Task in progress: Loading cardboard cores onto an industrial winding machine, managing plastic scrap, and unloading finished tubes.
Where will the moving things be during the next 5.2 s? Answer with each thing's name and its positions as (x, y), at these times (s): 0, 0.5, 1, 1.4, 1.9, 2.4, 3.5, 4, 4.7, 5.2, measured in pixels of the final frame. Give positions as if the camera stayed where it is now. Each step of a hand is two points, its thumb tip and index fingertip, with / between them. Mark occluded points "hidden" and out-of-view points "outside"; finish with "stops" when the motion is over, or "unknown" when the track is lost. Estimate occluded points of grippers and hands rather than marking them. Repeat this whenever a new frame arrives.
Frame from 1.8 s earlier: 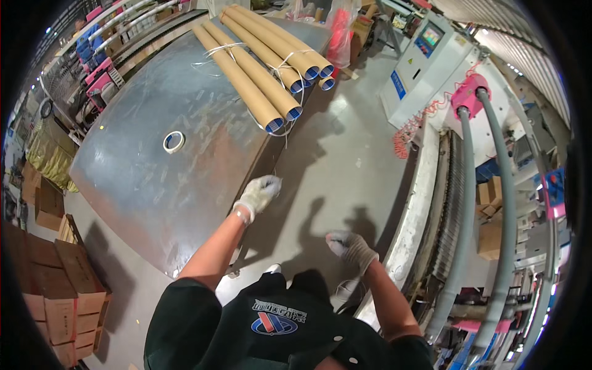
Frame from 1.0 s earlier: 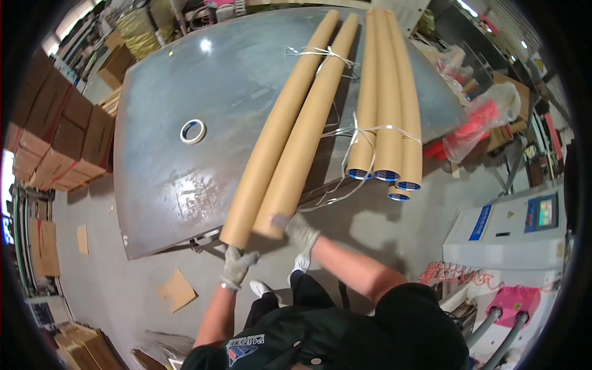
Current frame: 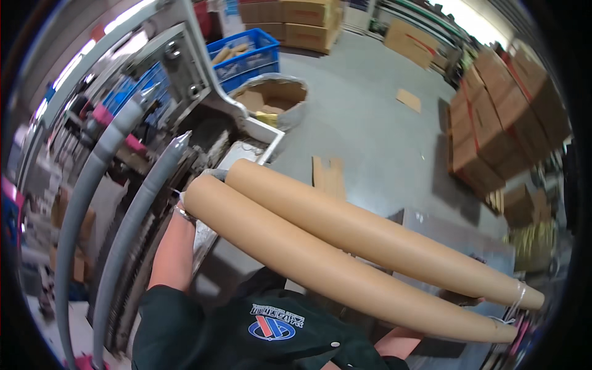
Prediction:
long cardboard tube: (379, 236) (293, 58) (250, 53) (230, 59) (218, 71) (197, 70) (197, 70) (197, 70) (197, 70) (115, 181)
long cardboard tube: (347, 279) (293, 110) (237, 17) (241, 27) (248, 55) (265, 114) (237, 66) (249, 59) (192, 137) (111, 240)
left hand: (232, 176)/(242, 172) (185, 118)/(191, 114) (178, 128)/(178, 125) (192, 142)/(192, 138) (189, 176)/(187, 175) (193, 286)/(194, 290) (193, 164)/(194, 159) (228, 118)/(225, 117) (198, 168)/(196, 179) (132, 244)/(138, 256)
right hand: (476, 296)/(480, 272) (424, 86)/(410, 75) (326, 18)/(312, 18) (296, 8)/(282, 9) (284, 17)/(275, 19) (193, 84)/(186, 87) (295, 39)/(292, 42) (267, 69)/(261, 79) (343, 79)/(350, 82) (165, 107)/(132, 103)

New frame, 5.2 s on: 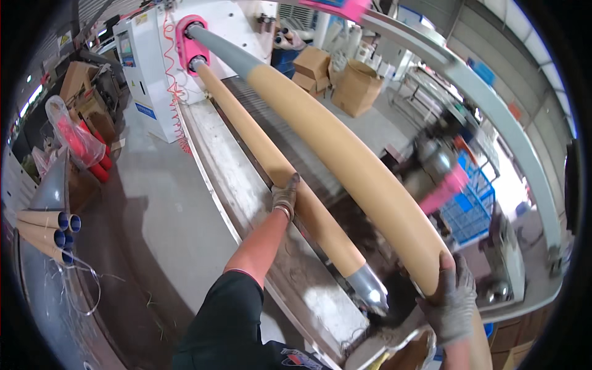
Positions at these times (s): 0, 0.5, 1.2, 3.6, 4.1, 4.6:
long cardboard tube: (370, 180) (285, 82) (273, 85) (320, 130) stops
long cardboard tube: (280, 171) (267, 136) (257, 162) stops
left hand: (294, 178)/(283, 178) (300, 163)/(295, 163) (199, 74)/(201, 74) outside outside outside
right hand: (430, 301)/(456, 254) (274, 92)/(286, 64) (217, 49)/(219, 45) (280, 312)/(284, 312) stops

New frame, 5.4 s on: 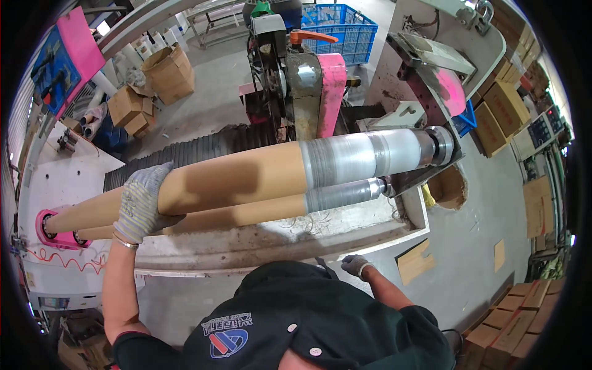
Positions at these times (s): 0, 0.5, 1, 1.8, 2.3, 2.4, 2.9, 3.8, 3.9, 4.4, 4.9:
long cardboard tube: (185, 190) (183, 180) (189, 173) (144, 156) (120, 148) (125, 143) (130, 139) (191, 175) stops
long cardboard tube: (204, 220) (204, 220) (207, 214) (164, 220) (199, 212) stops
left hand: (176, 215)/(167, 165) (172, 206)/(161, 161) (176, 204)/(165, 162) (128, 211)/(109, 184) (66, 201)/(69, 212) (67, 200)/(69, 212) (63, 205)/(67, 213) unknown
right hand: (341, 264)/(342, 261) (296, 259)/(291, 252) (264, 204)/(253, 212) (225, 233)/(228, 230) (128, 203)/(105, 174) (127, 200)/(109, 174) (124, 203)/(101, 183) (276, 273)/(275, 261) (298, 276)/(298, 265) (300, 272)/(301, 262) (298, 269)/(305, 267)

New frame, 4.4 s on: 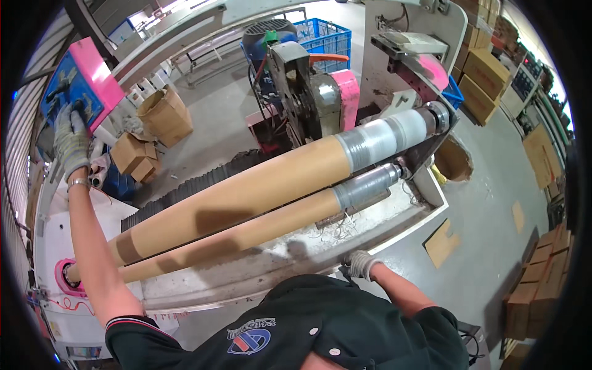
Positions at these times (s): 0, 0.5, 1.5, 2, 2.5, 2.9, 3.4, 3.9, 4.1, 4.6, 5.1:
left hand: (74, 113)/(70, 105) (80, 125)/(75, 109) (51, 78)/(48, 81) unknown
right hand: (342, 271)/(340, 263) (340, 270)/(345, 267) (356, 270)/(355, 266) (359, 295)/(358, 288) (330, 368)/(333, 364) outside outside outside outside outside outside

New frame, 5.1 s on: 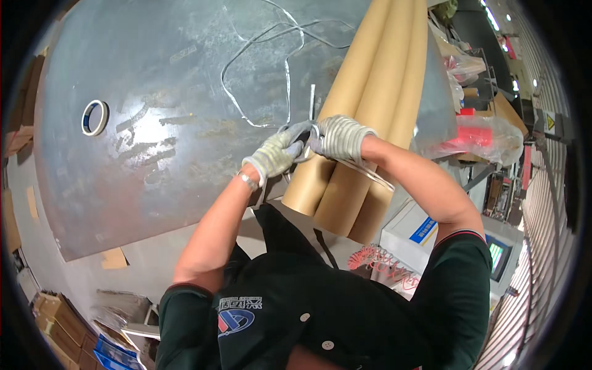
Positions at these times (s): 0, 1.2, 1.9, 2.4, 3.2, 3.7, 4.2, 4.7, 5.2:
bundle of cardboard tubes: (379, 102) (331, 84) (351, 86) (355, 88) (311, 78) (146, 74) (103, 112) (110, 111) (110, 111)
white plastic straps: (296, 153) (247, 170) (261, 178) (126, 230) (186, 159) (107, 195) (97, 244) (143, 348) outside
left hand: (300, 144)/(307, 128) (268, 109)/(270, 91) (283, 121)/(285, 106) (73, 238)/(76, 229) (231, 139)/(206, 97) (89, 195)/(70, 168) (54, 241)/(63, 237) outside outside
right hand: (317, 141)/(322, 140) (404, 38)/(364, 8) (298, 289)/(281, 281) (389, 172)/(379, 174) (366, 112)/(345, 102) (168, 119)/(171, 108) (121, 162)/(146, 141) (169, 301)/(136, 287) (200, 326)/(201, 318)

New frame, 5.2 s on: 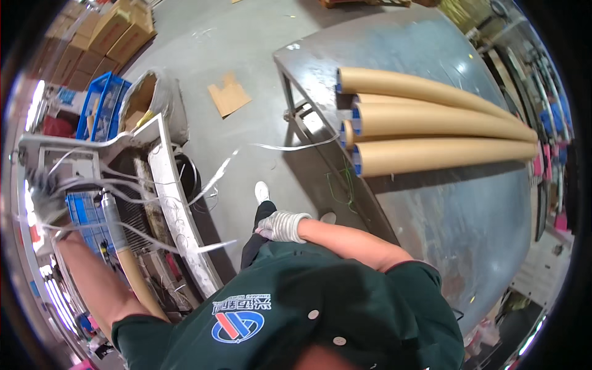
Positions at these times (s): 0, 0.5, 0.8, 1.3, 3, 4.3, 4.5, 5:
white plastic straps: (125, 196) (207, 161) (225, 198) (245, 214) (256, 176) (194, 31) (192, 18) outside
green plastic strap: (344, 185) (344, 185) (344, 185) (344, 185) (286, 173) (237, 52) (229, 30) (243, 35)
left hand: (38, 177)/(40, 168) (217, 168)/(231, 160) (224, 188)/(228, 190) (241, 210)/(249, 211) (260, 180)/(264, 180) (193, 40)/(196, 45) (197, 20)/(199, 25) outside
right hand: (262, 231)/(263, 229) (209, 156)/(210, 155) (334, 151)/(336, 154) (254, 234)/(255, 235) (275, 165)/(275, 169) (210, 16)/(221, 16) outside (231, 16)/(228, 12)

